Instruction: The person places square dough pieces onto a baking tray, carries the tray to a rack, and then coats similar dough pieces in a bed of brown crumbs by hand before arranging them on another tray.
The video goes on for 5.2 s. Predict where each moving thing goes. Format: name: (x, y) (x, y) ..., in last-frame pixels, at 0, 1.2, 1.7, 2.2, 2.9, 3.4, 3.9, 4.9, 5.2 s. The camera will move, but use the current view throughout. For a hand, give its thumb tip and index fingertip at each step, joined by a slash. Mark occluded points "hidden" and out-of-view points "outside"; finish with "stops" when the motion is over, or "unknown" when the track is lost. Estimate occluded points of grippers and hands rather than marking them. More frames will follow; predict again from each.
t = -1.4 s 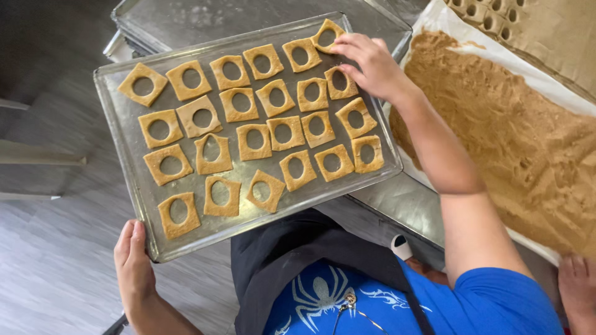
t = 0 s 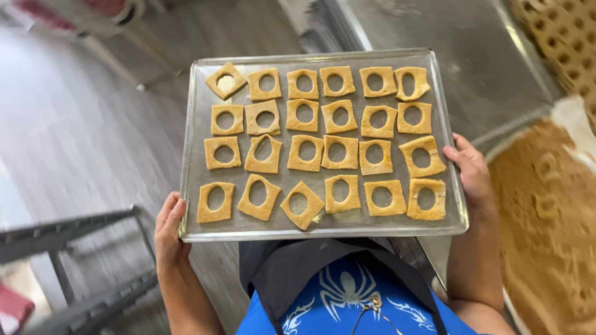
metal baking tray of dough squares: (321, 144) (226, 124) (196, 140) (103, 182) outside outside hidden hidden hidden
square dough piece with a hole: (411, 84) (331, 29) (293, 56) (167, 100) hidden hidden hidden hidden hidden
left hand: (179, 201)/(187, 198) (132, 274)/(115, 235) (251, 219)/(255, 193) (237, 261)/(210, 234) (229, 233)/(212, 221) (267, 155)/(267, 146) (373, 147)/(376, 140) (577, 266)/(595, 262) outside
right hand: (448, 149)/(437, 134) (373, 103)/(344, 65) (332, 126)/(309, 95) (194, 173)/(181, 155) (215, 193)/(208, 185) (281, 134)/(281, 128) (388, 138)/(396, 134) (431, 170)/(445, 152) (457, 177)/(473, 162)

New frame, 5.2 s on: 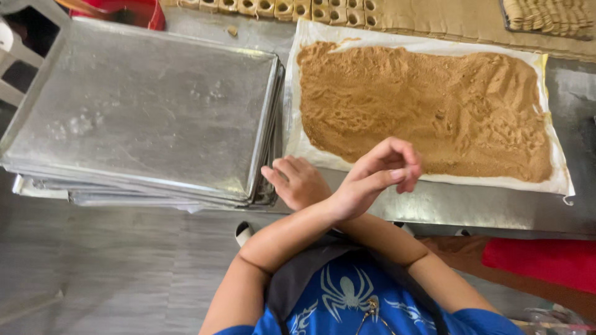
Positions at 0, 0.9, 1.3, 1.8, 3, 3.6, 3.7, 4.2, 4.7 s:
left hand: (400, 173)/(407, 163) (308, 187)/(306, 178) (305, 176)/(303, 168) (311, 176)/(308, 167) (319, 174)/(319, 166) (321, 172)/(321, 165) (322, 172)/(321, 165) (319, 173)/(320, 165) (318, 178)/(319, 170)
right hand: (274, 183)/(264, 169) (306, 174)/(304, 169) (323, 173)/(322, 174) (318, 178)/(316, 177) (329, 173)/(329, 169) stops

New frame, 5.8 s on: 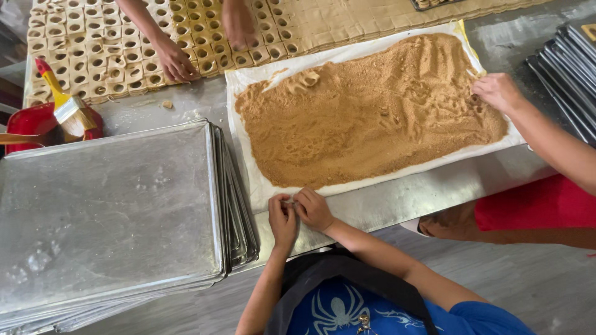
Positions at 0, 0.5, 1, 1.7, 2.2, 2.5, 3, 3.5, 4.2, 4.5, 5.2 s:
left hand: (290, 204)/(287, 197) (293, 203)/(292, 195) (280, 201)/(278, 194) (289, 185)/(290, 180) (301, 187)/(305, 173) (299, 187)/(301, 168) (286, 185)/(277, 168) (293, 191)/(285, 176) (286, 194)/(277, 184) (287, 193)/(278, 183) (275, 137)/(271, 125)
right hand: (297, 204)/(296, 199) (297, 203)/(294, 196) (294, 204)/(295, 192) (294, 187)/(296, 179) (306, 187)/(315, 165) (304, 187)/(316, 163) (288, 184)/(287, 158) (301, 190)/(298, 176) (278, 187)/(264, 172) (289, 154)/(281, 135) (331, 108)/(332, 100)

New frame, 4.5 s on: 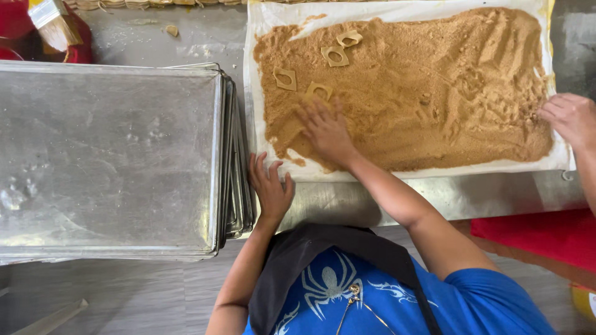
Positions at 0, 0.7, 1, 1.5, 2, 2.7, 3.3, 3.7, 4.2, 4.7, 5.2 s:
small stack of square dough pieces: (285, 79) (285, 79) (282, 93) (313, 60) (301, 78) (304, 119) (295, 92) (311, 109) (287, 85) (309, 104) (313, 102)
small stack of square dough pieces: (319, 92) (319, 92) (317, 97) (331, 53) (357, 66) (342, 95) (351, 75) (330, 114) (345, 95) (354, 97) (353, 99)
left hand: (288, 175)/(280, 163) (285, 104)/(283, 87) (283, 100)/(284, 89) (322, 80)/(326, 61) (306, 81)/(306, 82) (315, 128)/(314, 121) (300, 92)/(296, 86) (312, 114)/(311, 101) (296, 96)/(295, 83) (314, 108)/(313, 98) (309, 108)/(312, 89)
right hand: (299, 132)/(294, 107) (358, 81)/(361, 71) (313, 104)/(305, 95) (339, 60)/(331, 52) (355, 85)/(351, 76) (334, 102)/(330, 91) (352, 73)/(355, 68) (332, 119)/(332, 101) (345, 113)/(340, 85) (346, 107)/(350, 87) (351, 106)/(354, 87)

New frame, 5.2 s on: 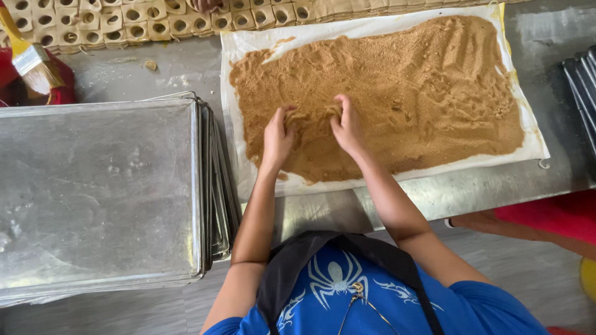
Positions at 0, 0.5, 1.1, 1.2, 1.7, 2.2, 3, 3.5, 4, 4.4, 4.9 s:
small stack of square dough pieces: (293, 117) (284, 133) (272, 107) (272, 84) (275, 94) (272, 110) (140, 82) (50, 155) (18, 154) (51, 172) (35, 211)
small stack of square dough pieces: (332, 111) (325, 124) (336, 94) (328, 93) (335, 86) (320, 102) (181, 99) (38, 165) (5, 168) (24, 184) (3, 223)
left hand: (291, 123)/(292, 105) (296, 147)/(296, 129) (276, 113)/(277, 100) (271, 88)/(272, 70) (282, 105)/(280, 87) (274, 116)/(276, 103) (140, 80)/(149, 72) (39, 146)/(37, 133) (10, 163)/outside (32, 163)/(36, 150) (26, 213)/(25, 201)
right hand: (331, 117)/(333, 99) (321, 139)/(321, 116) (328, 97)/(329, 87) (326, 105)/(322, 86) (328, 94)/(324, 78) (317, 111)/(316, 97) (218, 70)/(200, 64) (86, 130)/(75, 123) (91, 144)/(78, 134) (89, 144)/(77, 135) (81, 187)/(77, 178)

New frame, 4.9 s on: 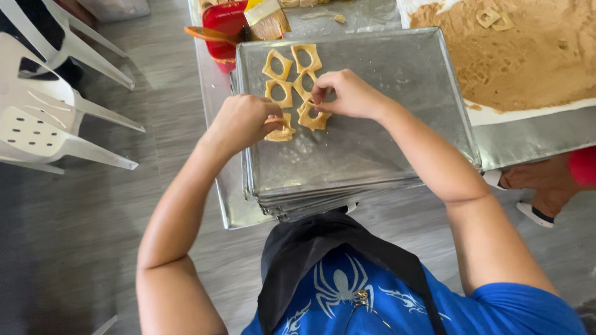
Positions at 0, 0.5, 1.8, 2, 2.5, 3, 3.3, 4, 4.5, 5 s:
small stack of square dough pieces: (279, 128) (278, 148) stops
small stack of square dough pieces: (314, 114) (327, 146) stops
square dough piece with a hole: (278, 92) (285, 92) hidden hidden hidden (246, 91) stops
square dough piece with a hole: (305, 85) (310, 82) hidden hidden hidden (283, 82) stops
square dough piece with a hole: hidden hidden hidden hidden hidden hidden hidden (519, 39) (519, 39) (491, 42)
left hand: (280, 126)/(279, 117) (282, 102)/(285, 90) (290, 99)/(291, 78) (289, 107)/(287, 92) (319, 105)/(321, 94) (384, 121)/(385, 105) (400, 135)/(405, 116) (457, 117)/(460, 99) (474, 128)/(473, 108) (470, 124)/(465, 107)
right hand: (316, 109)/(317, 100) (315, 84)/(311, 73) (308, 83)/(306, 75) (287, 52)/(280, 48) (333, 46)/(331, 45) (428, 102)/(430, 99) (458, 131)/(458, 125) (479, 125)/(480, 116) (456, 78)/(457, 72) (443, 61)/(442, 63)

